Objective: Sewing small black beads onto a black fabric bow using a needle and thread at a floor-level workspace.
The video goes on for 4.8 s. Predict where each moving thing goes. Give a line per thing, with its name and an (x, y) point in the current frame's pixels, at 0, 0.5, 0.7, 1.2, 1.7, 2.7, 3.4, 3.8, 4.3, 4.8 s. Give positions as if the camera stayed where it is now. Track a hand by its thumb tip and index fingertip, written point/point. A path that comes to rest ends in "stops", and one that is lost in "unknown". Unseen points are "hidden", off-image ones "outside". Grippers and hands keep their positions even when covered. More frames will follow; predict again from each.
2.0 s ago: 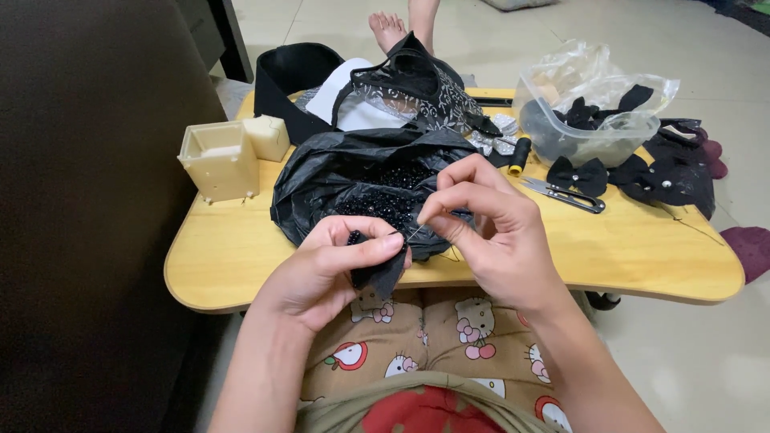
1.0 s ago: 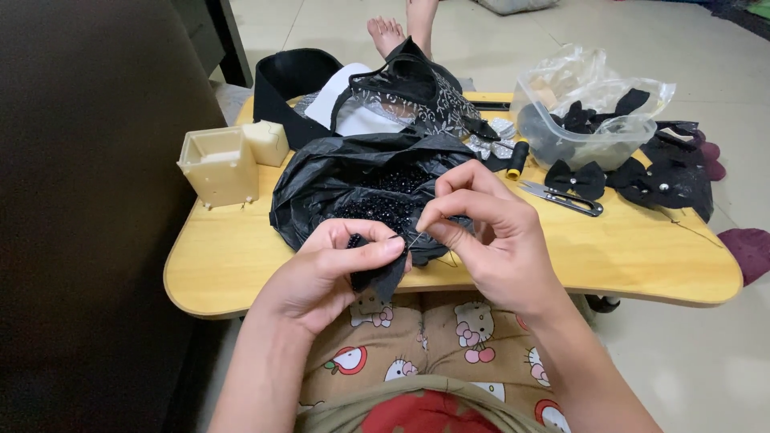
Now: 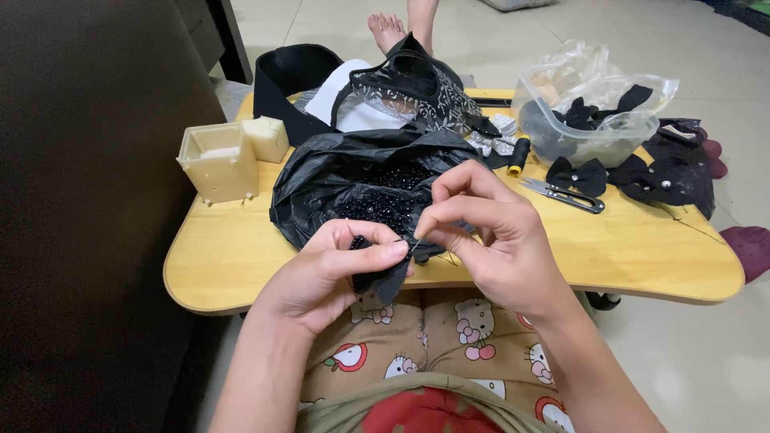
black fabric bow with beaded edge: (380, 269) (383, 267) (388, 257) (382, 240) (394, 238) stops
sewing needle with black thread: (415, 245) (422, 240) (426, 232) hidden hidden hidden hidden hidden hidden hidden
metal thread snips with black handle: (565, 195) (561, 193) (560, 192) (556, 187) (459, 214) (453, 241) (452, 241) (450, 239) (453, 246) (451, 238)
left hand: (397, 251)/(401, 257) (408, 255)/(413, 251) (412, 252)/(413, 241) (410, 236)/(404, 225) (421, 235)/(422, 222) (423, 243)/(426, 232) (423, 243)/(421, 234) stops
right hand: (427, 239)/(422, 237) (483, 195)/(477, 178) (553, 197)/(561, 178) (574, 184)/(571, 182) (467, 193)/(451, 223) (452, 227)/(450, 259) (453, 231)/(449, 259) (449, 226)/(451, 259) (450, 232)/(445, 263) (454, 214)/(452, 253)

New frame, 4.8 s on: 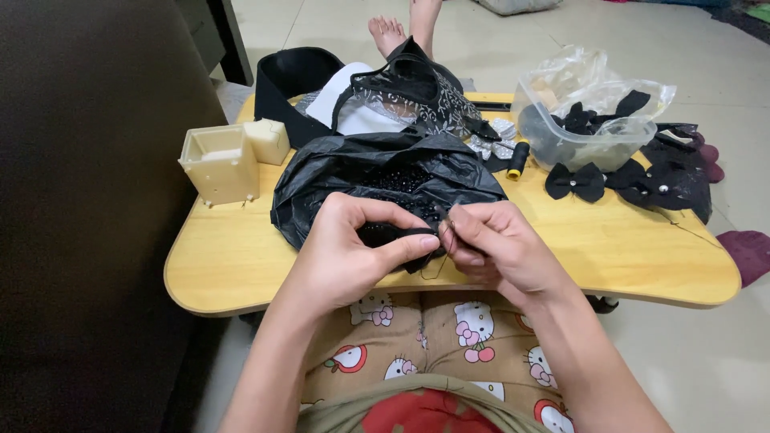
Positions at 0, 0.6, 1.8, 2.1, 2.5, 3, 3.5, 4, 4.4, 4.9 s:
black fabric bow with beaded edge: (399, 239) (401, 240) (405, 250) (379, 238) (377, 229) (410, 238) (432, 241) (431, 246) (389, 265) (347, 278)
sewing needle with black thread: hidden hidden hidden (410, 202) (387, 180) (418, 203) (422, 207) (419, 212) (485, 191) (554, 169)
metal thread snips with black handle: (452, 236) (452, 239) (534, 177) (532, 177) (532, 185) stops
left hand: (427, 244)/(423, 237) (426, 247)/(424, 237) (428, 253)/(430, 244) (402, 214)/(402, 217) (389, 191)/(388, 196) (418, 211)/(407, 204) (412, 208)/(411, 212) (411, 211)/(411, 214) (380, 234)/(375, 231) (352, 251)/(353, 255)
right hand: (455, 213)/(453, 251) (451, 229)/(454, 263) (512, 181)/(507, 184) (531, 190)/(543, 168) (429, 212)/(426, 203) (432, 200)/(418, 209) (437, 203)/(424, 199) (421, 217)/(422, 211) (584, 156)/(589, 163) (561, 163)/(553, 176)

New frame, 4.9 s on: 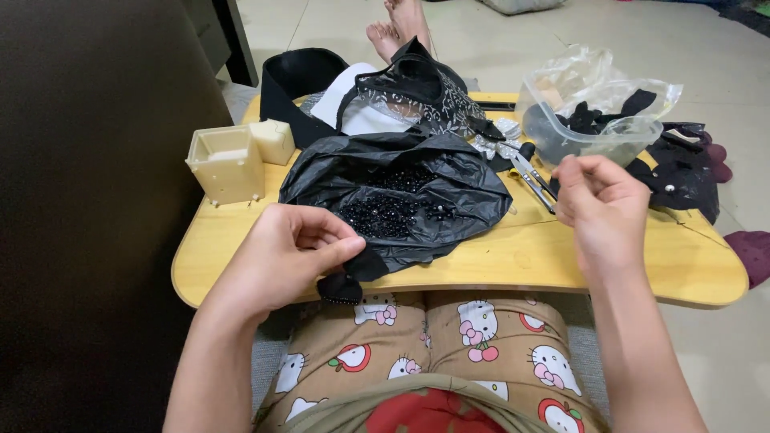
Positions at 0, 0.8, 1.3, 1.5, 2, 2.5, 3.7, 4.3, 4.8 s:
black fabric bow with beaded edge: (351, 275) (416, 251) (423, 253) (426, 259) (423, 269) (407, 252) (388, 240) (383, 242) (380, 238)
sewing needle with black thread: (561, 166) hidden hidden hidden (454, 232) hidden hidden hidden hidden
left hand: (357, 249)/(357, 253) (407, 225)/(412, 219) (427, 226)/(430, 226) (422, 232)/(423, 232) (422, 236)/(425, 246) (412, 228)/(412, 229) (381, 219)/(381, 214) (378, 221)/(379, 216) (374, 215)/(375, 211)
right hand: (567, 160)/(559, 173) (436, 219)/(431, 228) (444, 221)/(437, 230) (441, 225)/(437, 236) (468, 234)/(462, 245) (480, 200)/(454, 192) (478, 189)/(475, 234) (484, 188)/(481, 236) (486, 189)/(482, 234)

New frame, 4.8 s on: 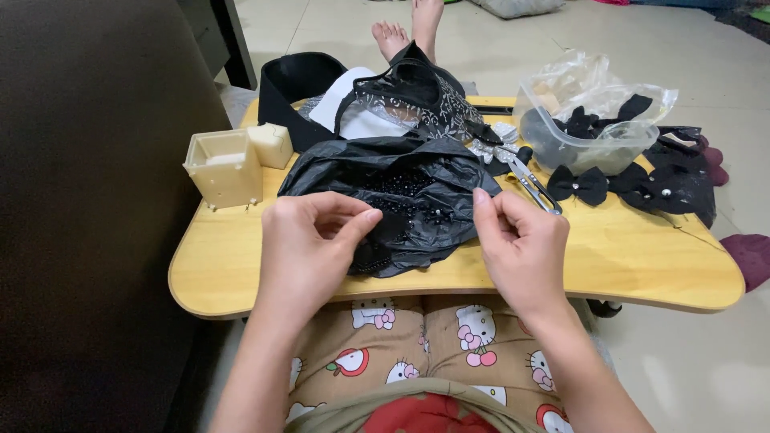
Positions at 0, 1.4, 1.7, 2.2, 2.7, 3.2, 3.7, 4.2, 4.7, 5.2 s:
black fabric bow with beaded edge: (377, 242) (391, 249) (388, 249) (385, 246) (422, 242) (426, 244) (350, 241) (306, 255) (242, 240) (239, 241)
sewing needle with black thread: hidden hidden hidden hidden hidden hidden (460, 226) (493, 207) (475, 180) (472, 186)
left hand: (371, 219)/(372, 216) (386, 231)/(390, 225) (385, 228)/(388, 225) (380, 224)/(383, 221) (399, 207)/(398, 207) (391, 191)/(404, 209) (335, 212)/(335, 210) (290, 228)/(292, 223) (225, 211)/(226, 212) (224, 215)/(222, 214)
right hand: (481, 194)/(478, 238) (502, 188)/(497, 230) (497, 190)/(492, 232) (496, 190)/(489, 232) (442, 220)/(435, 230) (442, 218)/(438, 232) (463, 238)/(461, 223) (506, 205)/(486, 205) (483, 177)/(462, 173) (476, 188)/(465, 182)

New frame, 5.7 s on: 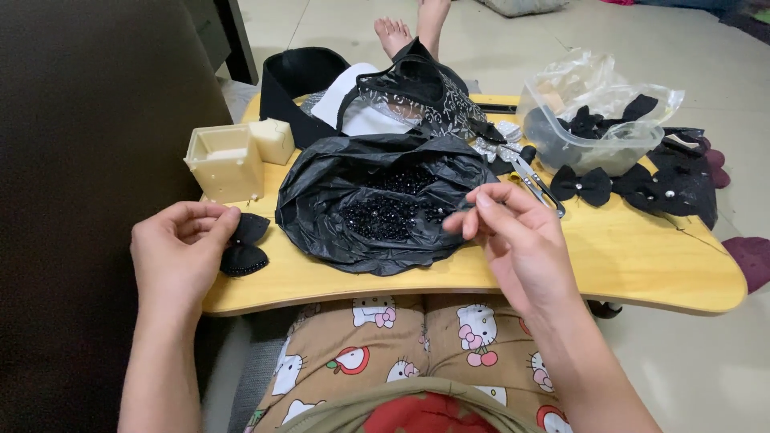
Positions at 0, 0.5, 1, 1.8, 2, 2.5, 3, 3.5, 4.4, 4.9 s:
sewing needle with black thread: (473, 198) hidden hidden (423, 197) (424, 197) (422, 197) (408, 207) (399, 217) (413, 204) (414, 202)
left hand: (230, 218)/(228, 217) (222, 206)/(212, 202) (317, 200)/(327, 189) (327, 207)/(333, 200) (327, 206)/(333, 201) (330, 207)/(333, 202) (343, 213)/(345, 202) (371, 225)/(372, 221) (369, 212)/(364, 212) (360, 208)/(360, 210)
right hand: (485, 202)/(474, 200) (405, 208)/(409, 209) (396, 226)/(387, 234) (445, 203)/(433, 211) (444, 202)/(432, 211) (444, 202)/(431, 210) (426, 212)/(415, 220) (416, 221)/(405, 227) (430, 211)/(419, 219) (432, 210)/(421, 219)

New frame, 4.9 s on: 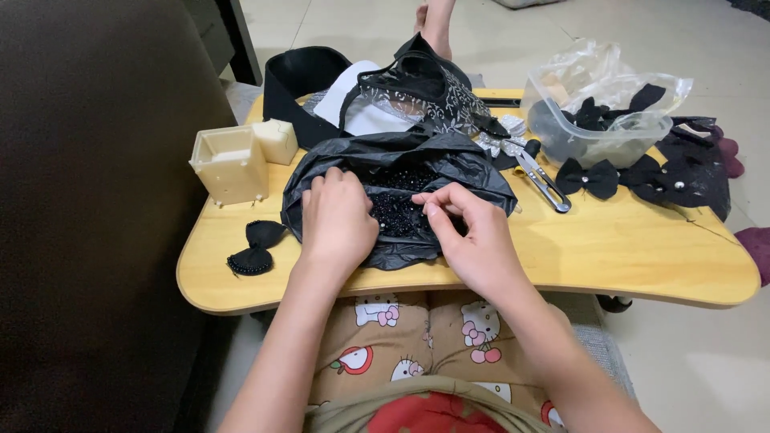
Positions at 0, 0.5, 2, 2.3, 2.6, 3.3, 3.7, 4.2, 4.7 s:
left hand: (361, 207)/(361, 209) (365, 195)/(361, 184) (343, 202)/(337, 189) (351, 209)/(350, 202) (350, 209)/(350, 205) (361, 232)/(352, 208) (351, 245)/(339, 234) stops

